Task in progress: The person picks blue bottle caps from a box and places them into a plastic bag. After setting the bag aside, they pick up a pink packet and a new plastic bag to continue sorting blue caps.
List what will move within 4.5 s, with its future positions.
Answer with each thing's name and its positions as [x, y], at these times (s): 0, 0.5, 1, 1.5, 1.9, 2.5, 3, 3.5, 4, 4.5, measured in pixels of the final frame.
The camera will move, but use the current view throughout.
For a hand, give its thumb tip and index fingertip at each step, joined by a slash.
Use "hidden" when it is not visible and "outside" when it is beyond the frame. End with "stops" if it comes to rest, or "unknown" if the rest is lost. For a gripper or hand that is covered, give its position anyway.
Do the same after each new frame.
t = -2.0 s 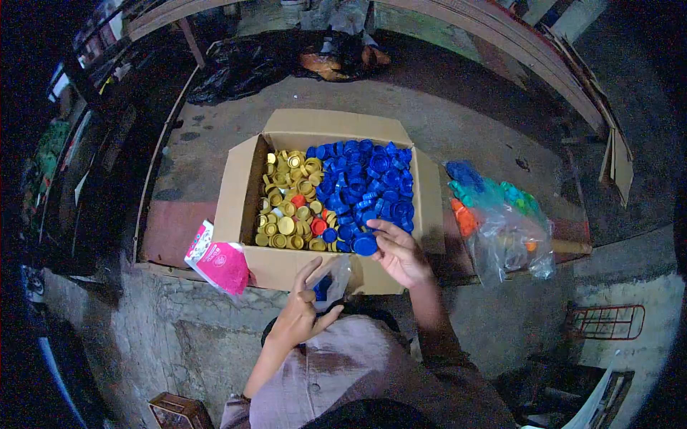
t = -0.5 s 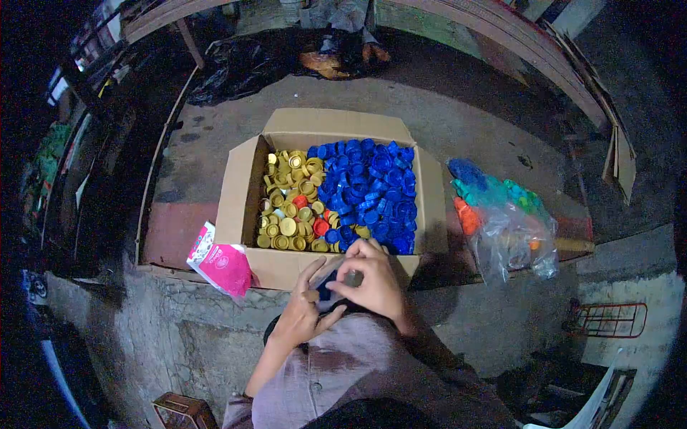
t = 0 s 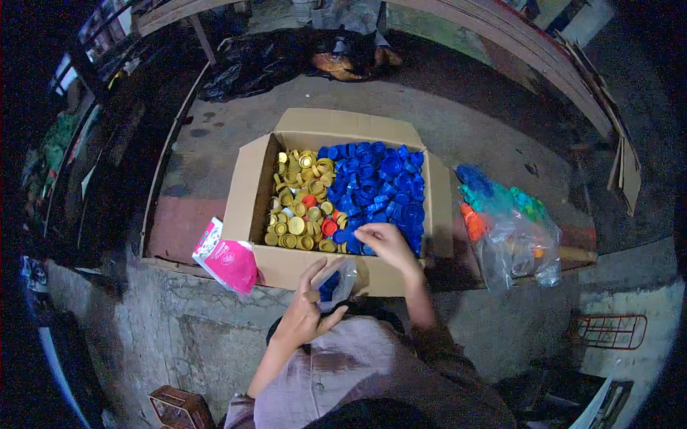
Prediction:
blue bottle cap: [355, 240] [332, 289] hidden hidden hidden hidden hidden hidden hidden hidden
blue bottle cap: hidden hidden hidden hidden hidden hidden hidden [352, 246] [342, 281] hidden
left hand: [347, 308]/[319, 292] [350, 309]/[326, 296] [350, 307]/[326, 285] [355, 305]/[331, 286] [355, 306]/[327, 289] [357, 306]/[333, 291] [356, 308]/[329, 289] [351, 311]/[325, 295] [357, 309]/[333, 298] [355, 313]/[331, 297]
right hand: [355, 232]/[357, 238] [344, 286]/[344, 281] [373, 235]/[379, 235] [383, 251]/[374, 246] [382, 242]/[387, 233] [404, 228]/[402, 232] [372, 250]/[371, 244] [357, 250]/[363, 244] [354, 289]/[353, 287] [391, 244]/[396, 238]

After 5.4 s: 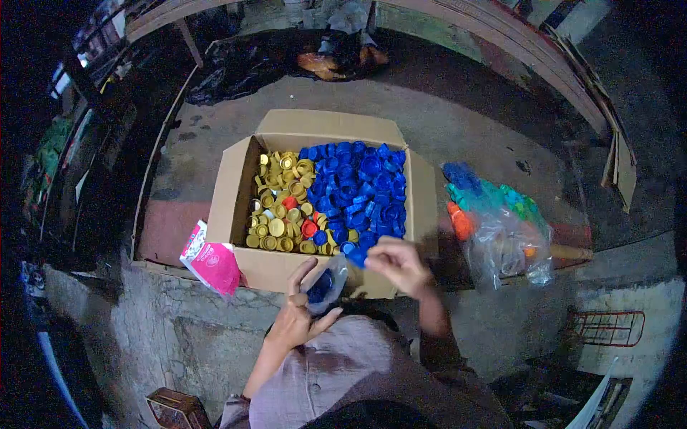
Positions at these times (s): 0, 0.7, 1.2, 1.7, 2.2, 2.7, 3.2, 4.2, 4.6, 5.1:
clear plastic bag of blue caps: [324, 285] [323, 283] [314, 285] [315, 286] [314, 286] [318, 285] [313, 296] [278, 189] [355, 182] [457, 287]
blue bottle cap: hidden [369, 244] [315, 286] hidden hidden hidden hidden hidden hidden hidden
blue bottle cap: hidden hidden hidden hidden [376, 226] [383, 248] [312, 296] hidden hidden hidden
left hand: [340, 310]/[314, 283] [338, 308]/[317, 282] [335, 310]/[314, 294] [329, 310]/[307, 283] [330, 310]/[311, 286] [334, 308]/[310, 290] [334, 317]/[301, 310] [241, 223]/[267, 192] [350, 239]/[352, 175] [447, 299]/[457, 261]
right hand: [367, 261]/[369, 261] [371, 245]/[373, 241] [318, 295]/[321, 289] [365, 248]/[369, 243] [372, 228]/[376, 224] [389, 242]/[377, 241] [323, 290]/[324, 280] [277, 124]/[274, 138] [380, 97]/[378, 105] [491, 274]/[500, 263]

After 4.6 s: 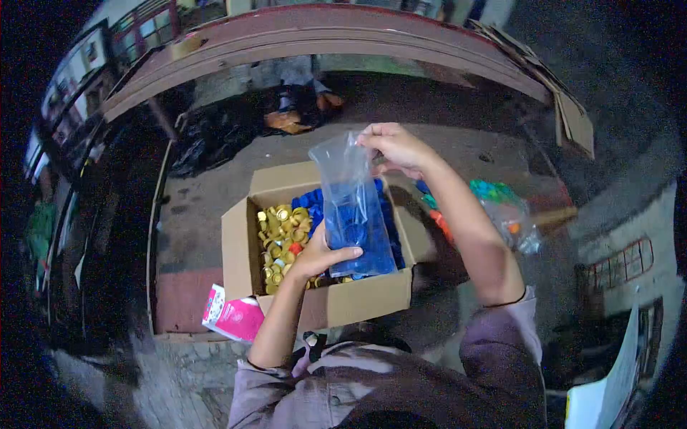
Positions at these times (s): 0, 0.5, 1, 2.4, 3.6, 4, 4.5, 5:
clear plastic bag of blue caps: [353, 210] [437, 269] [470, 313] [524, 274] [476, 161] [482, 181] [470, 181] [476, 186]
left hand: [362, 255]/[348, 207] [451, 276]/[448, 245] [483, 306]/[491, 285] [519, 280]/[522, 271] [482, 155]/[487, 146] [470, 171]/[478, 165] [514, 193]/[522, 180] [502, 240]/[500, 226]
right hand: [355, 141]/[355, 147] [477, 244]/[481, 235] [488, 319]/[487, 305] [555, 276]/[552, 267] [524, 138]/[525, 138] [521, 170]/[522, 169] [495, 247]/[503, 241] [504, 250]/[507, 242]

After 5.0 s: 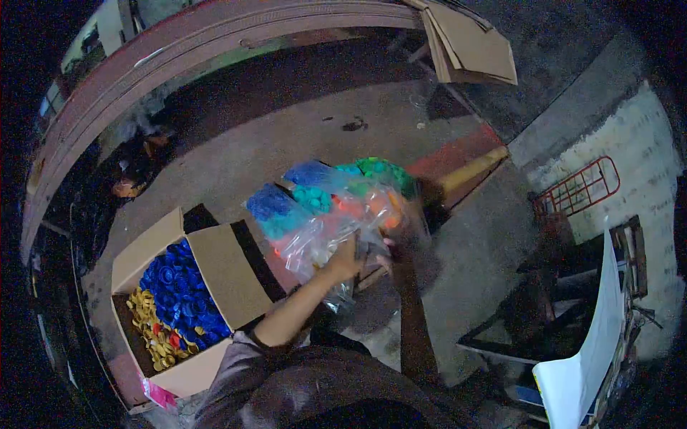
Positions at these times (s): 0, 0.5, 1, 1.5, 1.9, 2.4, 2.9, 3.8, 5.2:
pink and white packet: [160, 394] [160, 394] [160, 394] [160, 394] [160, 394] [160, 394] [146, 389] [153, 387] [143, 397]
left hand: [364, 253]/[360, 233] [358, 254]/[359, 245] [365, 264]/[361, 258] [375, 298]/[374, 270] [283, 394]/[290, 358] [148, 407]/[142, 402] [151, 406]/[136, 396] [161, 411]/[168, 405] [140, 406]/[140, 393]
right hand: [380, 257]/[386, 243] [382, 258]/[387, 259] [375, 264]/[383, 265] [388, 263]/[386, 262] [411, 293]/[411, 290] [182, 372]/[181, 370] [160, 405]/[155, 403] [160, 401]/[155, 397] [146, 401]/[147, 399]

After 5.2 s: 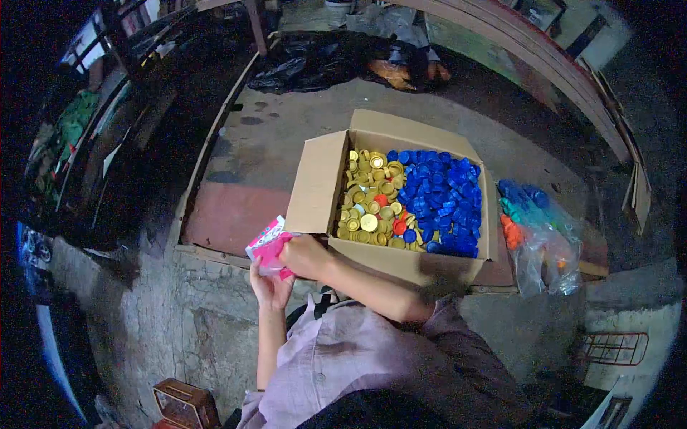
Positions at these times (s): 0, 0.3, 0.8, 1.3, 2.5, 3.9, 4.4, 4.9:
pink and white packet: [270, 250] [264, 254] [281, 252] [289, 257] stops
clear plastic bag: hidden [263, 252] [381, 210] [460, 247] [435, 309] [412, 287] [424, 282] [424, 282]
left hand: [257, 257]/[272, 243] [249, 252]/[264, 236] [265, 258]/[279, 252] [273, 276]/[244, 273] [442, 303]/[427, 300] [389, 278]/[400, 271] [427, 294]/[402, 263] [406, 280]/[406, 260]
right hand: [286, 258]/[286, 256] [280, 248]/[272, 240] [448, 168]/[447, 158] [498, 208]/[498, 210] [432, 311]/[433, 302] [425, 262]/[415, 263] [438, 275]/[442, 263] [436, 287]/[431, 279]

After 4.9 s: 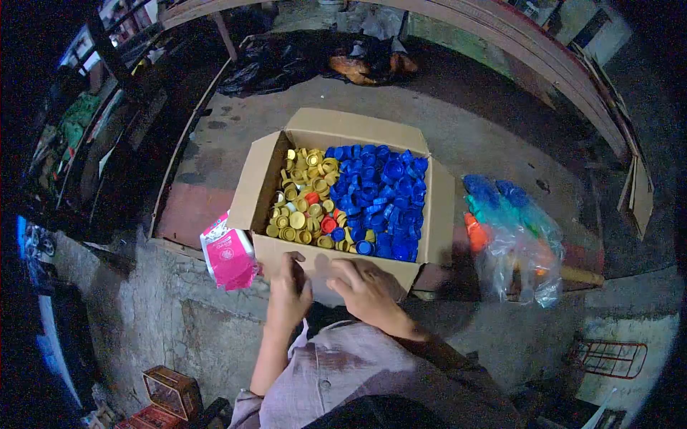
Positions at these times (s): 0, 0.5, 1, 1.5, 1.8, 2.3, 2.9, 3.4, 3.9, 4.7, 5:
clear plastic bag: [324, 283] [327, 279] [336, 287] [342, 306] [305, 299] [255, 269] [277, 263] [283, 253] [280, 259] [325, 261] [337, 273]
blue bottle cap: [338, 235] [338, 235] [338, 235] [338, 235] [338, 235] [337, 232] [346, 229] [422, 197] hidden hidden hidden
blue bottle cap: hidden hidden hidden hidden hidden hidden hidden hidden hidden [408, 229] [365, 243]
left hand: [303, 279]/[299, 259] [311, 283]/[306, 267] [338, 299]/[325, 270] [347, 330]/[354, 271] [308, 317]/[316, 269] [254, 284]/[251, 238] [271, 280]/[268, 244] [281, 268]/[274, 225] [282, 271]/[268, 225] [322, 283]/[320, 228] [329, 292]/[324, 245]
right hand: [342, 291]/[336, 280] [349, 280]/[342, 266] [345, 294]/[341, 269] [344, 305]/[346, 290] [309, 303]/[313, 281] [338, 238]/[340, 230] [353, 229]/[351, 235] [423, 198]/[427, 193] [406, 220]/[408, 217] [399, 234]/[389, 228] [362, 238]/[362, 231]

